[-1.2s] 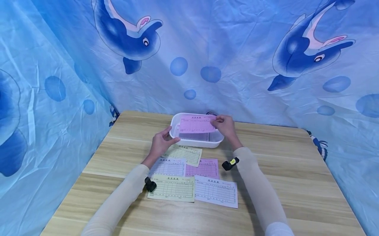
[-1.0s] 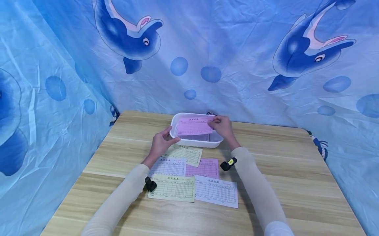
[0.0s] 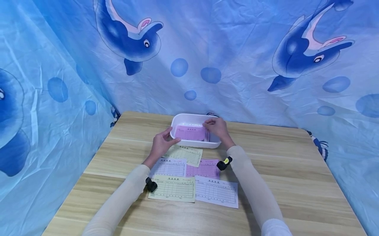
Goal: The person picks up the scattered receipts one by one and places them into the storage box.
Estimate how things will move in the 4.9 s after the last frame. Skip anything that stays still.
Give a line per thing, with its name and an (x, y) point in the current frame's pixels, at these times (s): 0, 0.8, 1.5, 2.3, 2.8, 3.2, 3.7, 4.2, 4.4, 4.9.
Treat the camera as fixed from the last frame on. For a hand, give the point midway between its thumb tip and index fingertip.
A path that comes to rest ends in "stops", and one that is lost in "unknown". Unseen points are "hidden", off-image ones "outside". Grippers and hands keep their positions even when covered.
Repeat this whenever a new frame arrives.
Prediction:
white receipt: (217, 191) (217, 191) (217, 191) (217, 191) (217, 191) (217, 190) (217, 190) (218, 188) (219, 184) (221, 176)
right hand: (201, 124) (214, 121) (225, 153) (232, 179) (231, 185) (231, 187) (231, 188) (233, 186) (234, 182) (237, 172)

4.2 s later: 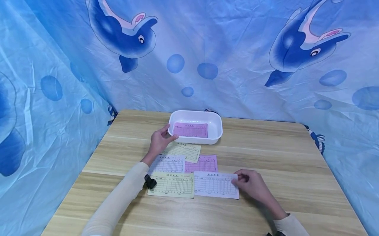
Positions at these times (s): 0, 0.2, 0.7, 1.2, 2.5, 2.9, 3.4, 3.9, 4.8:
white receipt: (216, 184) (216, 180) (218, 172) (216, 156) (202, 122) (196, 119) (191, 122) (189, 127) (191, 131)
right hand: (230, 182) (231, 178) (235, 168) (234, 153) (217, 118) (209, 114) (202, 116) (200, 121) (205, 117)

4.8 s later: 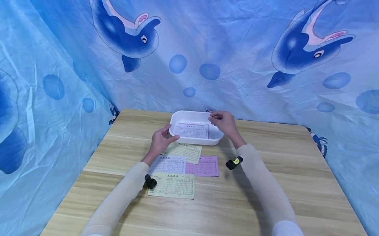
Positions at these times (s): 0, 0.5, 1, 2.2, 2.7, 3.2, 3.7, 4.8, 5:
yellow receipt: (172, 186) (172, 186) (172, 186) (172, 186) (172, 185) (176, 182) (183, 178) (195, 151) (198, 143)
right hand: (207, 118) (207, 126) (204, 143) (187, 178) (186, 180) (189, 178) (196, 172) (212, 148) (214, 139)

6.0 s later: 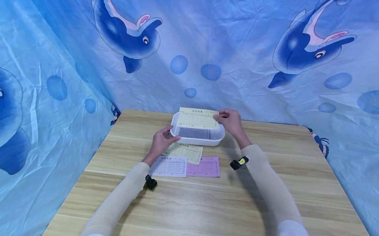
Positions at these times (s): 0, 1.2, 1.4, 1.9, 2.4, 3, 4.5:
yellow receipt: (198, 118) (192, 128) (192, 128) (193, 132) stops
right hand: (212, 114) (202, 122) (202, 121) (206, 116) (206, 121) (193, 141) (179, 161)

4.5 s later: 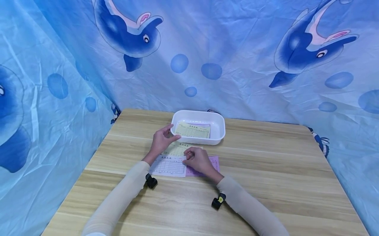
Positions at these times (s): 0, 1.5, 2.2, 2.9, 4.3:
white receipt: (168, 166) (183, 161) (192, 146) (199, 124) (193, 127)
right hand: (179, 160) (195, 149) (206, 137) (214, 118) (205, 120)

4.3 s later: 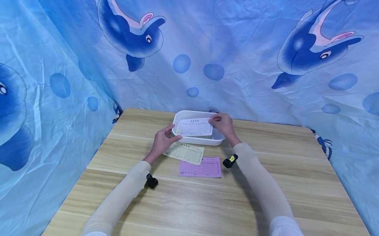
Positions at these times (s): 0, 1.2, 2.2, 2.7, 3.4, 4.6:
yellow receipt: (184, 153) (184, 153) (184, 153) (184, 153) (183, 152) (186, 162)
right hand: (207, 120) (210, 118) (206, 144) (202, 151) (198, 153) (197, 152)

